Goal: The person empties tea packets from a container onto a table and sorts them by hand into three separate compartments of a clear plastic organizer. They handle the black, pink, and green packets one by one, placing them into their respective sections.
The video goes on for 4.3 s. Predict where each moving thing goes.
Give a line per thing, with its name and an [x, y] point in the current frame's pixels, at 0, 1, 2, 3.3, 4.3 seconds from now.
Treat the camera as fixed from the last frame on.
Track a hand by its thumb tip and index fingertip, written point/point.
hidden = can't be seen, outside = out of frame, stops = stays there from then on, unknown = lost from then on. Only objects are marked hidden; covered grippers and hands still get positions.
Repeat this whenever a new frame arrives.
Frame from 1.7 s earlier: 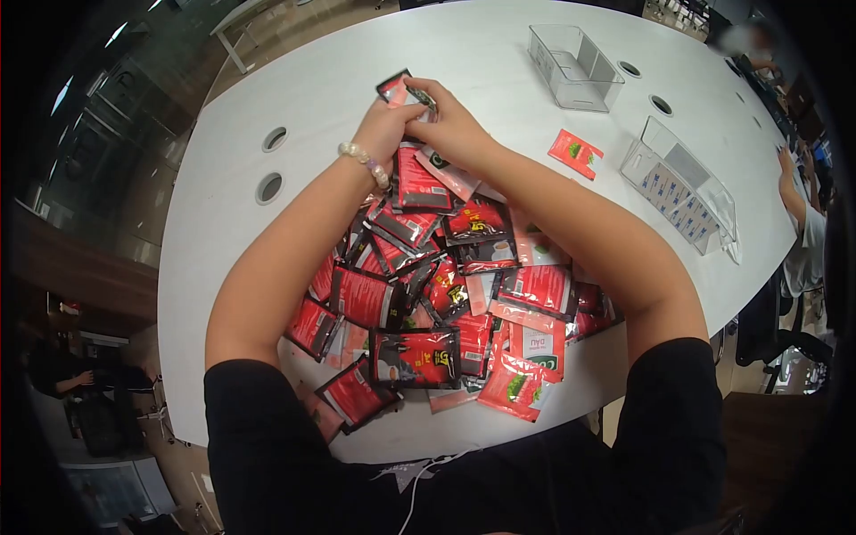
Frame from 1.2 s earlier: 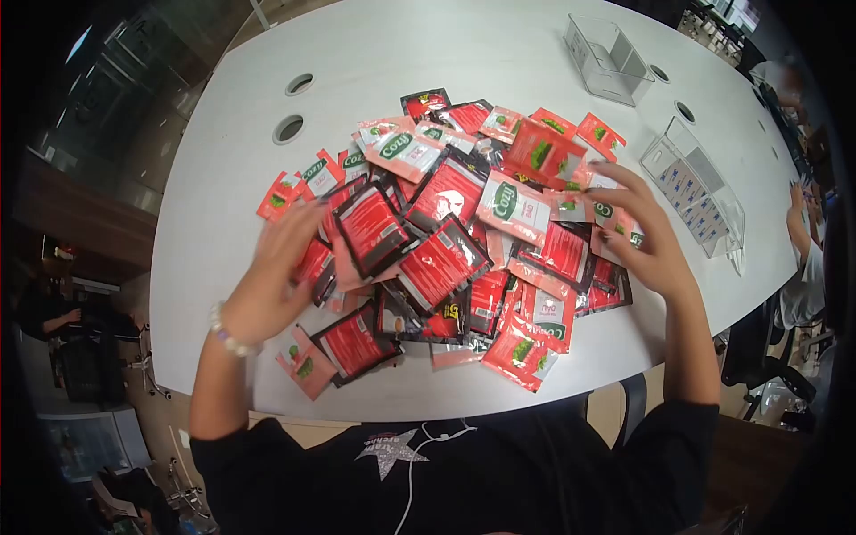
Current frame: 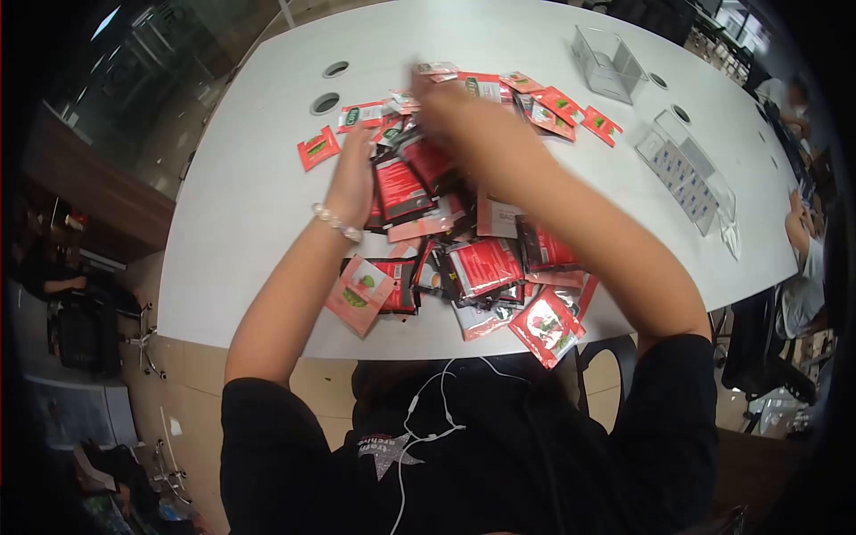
clear plastic bin: [610, 64] [610, 64] [610, 64] [602, 54] [412, 85]
pile of pink and black packets: [461, 221] [473, 175] [464, 209] [451, 210] [451, 210]
left hand: [363, 130]/[360, 123] [434, 226]/[452, 156] [496, 66]/[493, 57] [286, 165]/[277, 134] [329, 182]/[318, 141]
right hand: [455, 149]/[432, 116] [568, 239]/[561, 213] [480, 75]/[483, 35] [575, 57]/[601, 39] [457, 93]/[460, 92]

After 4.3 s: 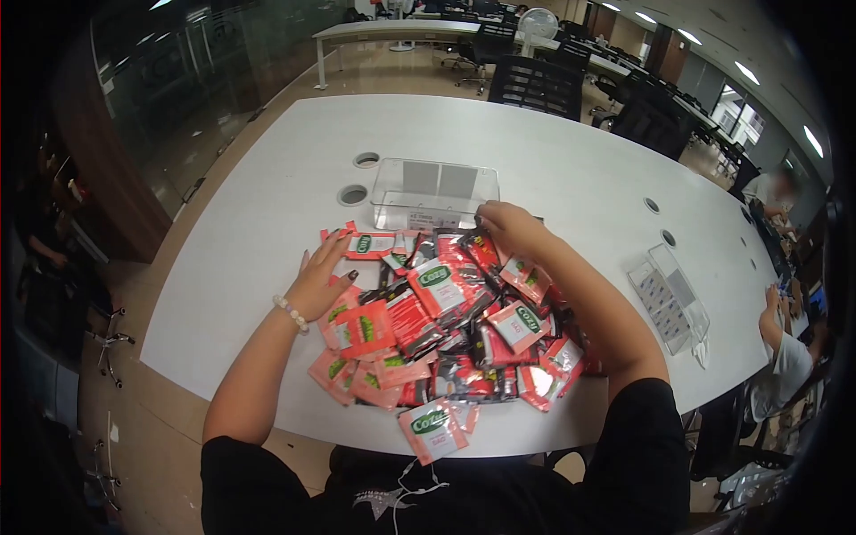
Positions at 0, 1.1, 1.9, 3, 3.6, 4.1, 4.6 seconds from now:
clear plastic bin: [667, 298] [593, 213] [550, 199] [556, 221] stops
right hand: [481, 221]/[482, 220] [605, 206]/[612, 220] [585, 236]/[576, 226] [598, 240]/[600, 215] [598, 240]/[601, 215] [610, 334]/[633, 330] [536, 381]/[535, 396]

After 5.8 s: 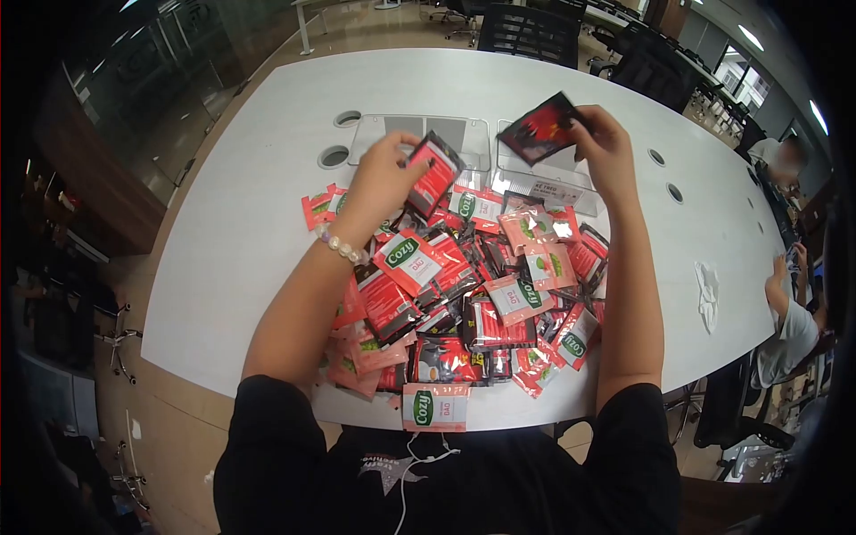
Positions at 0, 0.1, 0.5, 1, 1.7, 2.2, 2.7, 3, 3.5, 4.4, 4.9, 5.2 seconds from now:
black and red packet: [540, 128] [542, 115] [461, 127] [438, 133] [462, 133] [461, 149] stops
black and red packet: [431, 174] [416, 152] [381, 127] [406, 137] [432, 129] [448, 125] [434, 112] [465, 125] stops
pink Cozy tea packet: hidden hidden hidden hidden hidden hidden hidden hidden hidden [512, 199] [555, 148] [580, 163]
pink Cozy tea packet: [436, 407] [436, 407] [436, 407] [436, 407] [436, 407] [436, 407] [436, 407] [436, 407] [436, 407] [436, 407] [436, 407] [446, 376]
left hand: [427, 166]/[418, 150] [401, 145]/[395, 125] [357, 124]/[373, 122] [375, 122]/[397, 136] [335, 108]/[347, 106] [376, 137]/[378, 121] [420, 116]/[416, 112] [463, 124]/[464, 107] [480, 156]/[485, 125] [495, 187]/[485, 181] [434, 363]/[448, 320] [434, 409]/[442, 382]
right hand: [568, 123]/[564, 118] [571, 117]/[565, 110] [474, 117]/[469, 108] [418, 121]/[401, 98] [474, 126]/[471, 111] [464, 111]/[467, 108] [588, 137]/[586, 112] [617, 165]/[609, 146] [554, 276]/[551, 257] [528, 195]/[523, 180] [582, 161]/[573, 151] [607, 169]/[598, 156]

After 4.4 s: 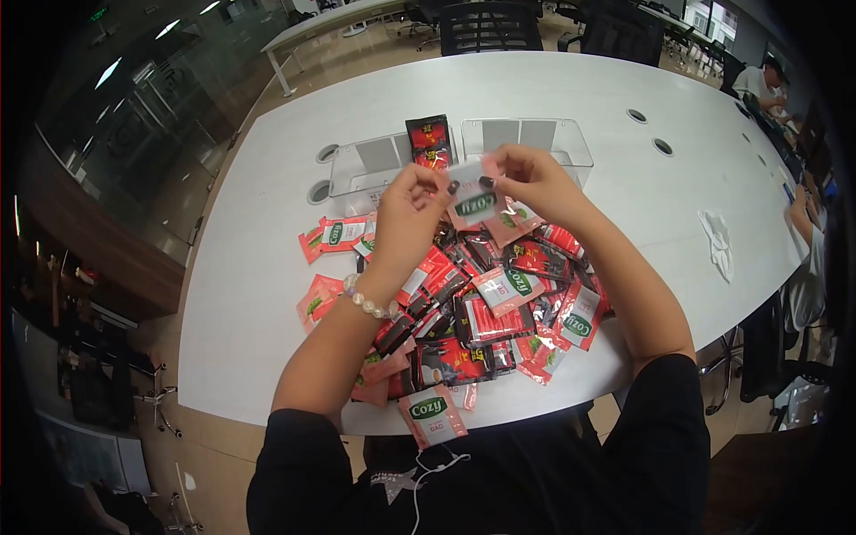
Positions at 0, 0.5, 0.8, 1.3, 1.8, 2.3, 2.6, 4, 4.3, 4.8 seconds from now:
pink Cozy tea packet: [472, 194] [503, 133] [525, 140] [504, 227] [531, 132] [449, 222] [298, 166] [333, 145] [289, 143] [420, 175]
pink Cozy tea packet: [432, 416] [432, 416] [431, 385] [427, 305] [421, 178] [432, 219] [280, 188] [327, 150] [282, 149] [413, 179]
pink Cozy tea packet: hidden hidden hidden hidden hidden hidden hidden [353, 357] [366, 356] [405, 159]
left hand: [451, 186]/[441, 183] [425, 363]/[434, 320] [441, 409]/[445, 382] [457, 400]/[459, 383] [429, 201]/[429, 197] [433, 226]/[443, 199] [241, 145]/[254, 135] [345, 159]/[340, 132] [283, 144]/[271, 110] [402, 185]/[393, 132]
right hand: [488, 185]/[481, 172] [532, 138]/[523, 130] [552, 138]/[541, 128] [535, 217]/[529, 200] [549, 153]/[532, 141] [479, 221]/[493, 190] [380, 427]/[330, 401] [400, 248]/[423, 212] [389, 355]/[357, 338] [463, 162]/[448, 132]

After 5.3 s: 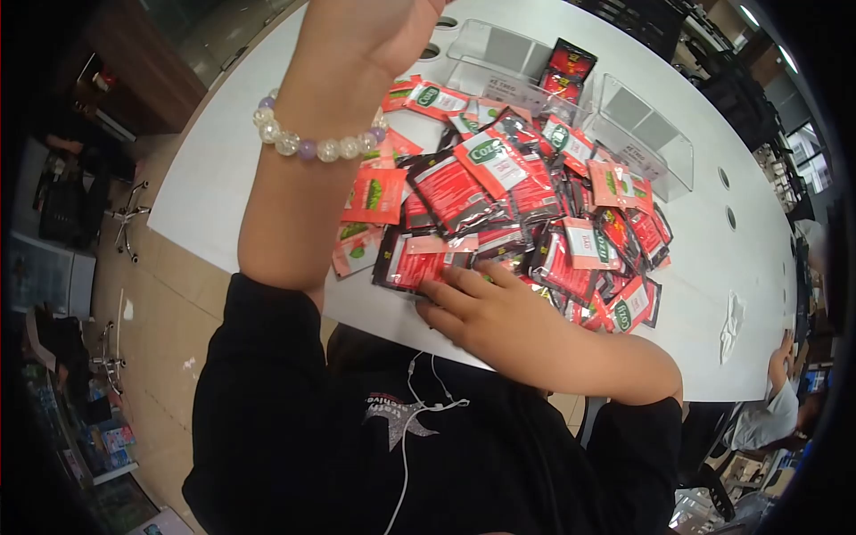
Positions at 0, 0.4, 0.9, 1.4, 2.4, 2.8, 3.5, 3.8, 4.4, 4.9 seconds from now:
pink Cozy tea packet: [582, 36] outside [531, 22] [534, 39] [608, 102] [636, 118] [618, 107] stops
left hand: outside outside [534, 21]/outside [530, 35]/[537, 21] [597, 84]/[585, 64] [619, 141]/[631, 79] outside outside [623, 103]/[635, 86] [598, 111]/[598, 93]
right hand: [465, 329]/[437, 305] [446, 300]/[438, 288] [433, 298]/[397, 283] [488, 242]/[463, 214] [626, 130]/[675, 75] [611, 138]/[626, 115] [614, 125]/[625, 124] [606, 114]/[619, 126] [625, 207]/[617, 184] [629, 189]/[626, 149]

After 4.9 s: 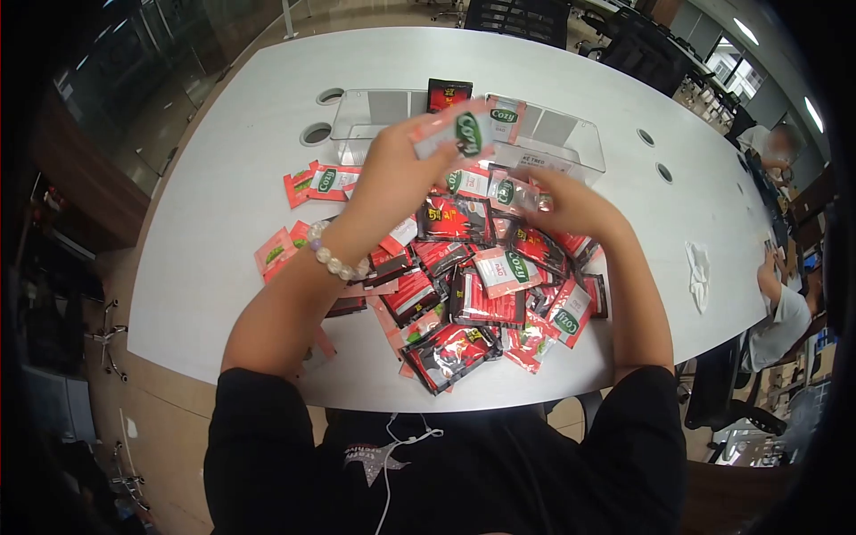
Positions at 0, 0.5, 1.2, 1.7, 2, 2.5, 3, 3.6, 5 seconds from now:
pink Cozy tea packet: [455, 132] [487, 143] [445, 140] [475, 147] [386, 76] [381, 76] [395, 116] [465, 126] hidden
pink Cozy tea packet: [507, 270] [507, 270] [480, 249] [504, 154] [468, 125] [418, 89] [423, 111] [462, 127] hidden
pink Cozy tea packet: [318, 352] [318, 352] [318, 352] [318, 352] [305, 347] [405, 213] [474, 120] [458, 128] hidden
left hand: [459, 152]/[459, 131] [475, 172]/[481, 124] [443, 138]/[451, 117] [434, 132]/[479, 107] [331, 49]/[356, 33] [372, 74]/[372, 59] [375, 109]/[389, 92] [443, 152]/[437, 102] [378, 160]/[381, 135]
right hand: [530, 202]/[516, 165] [517, 174]/[523, 157] [522, 264]/[496, 245] [508, 257]/[492, 220] [339, 358]/[314, 341] [407, 239]/[402, 232] [471, 124]/[465, 113] [474, 142]/[481, 108] [444, 135]/[430, 130]

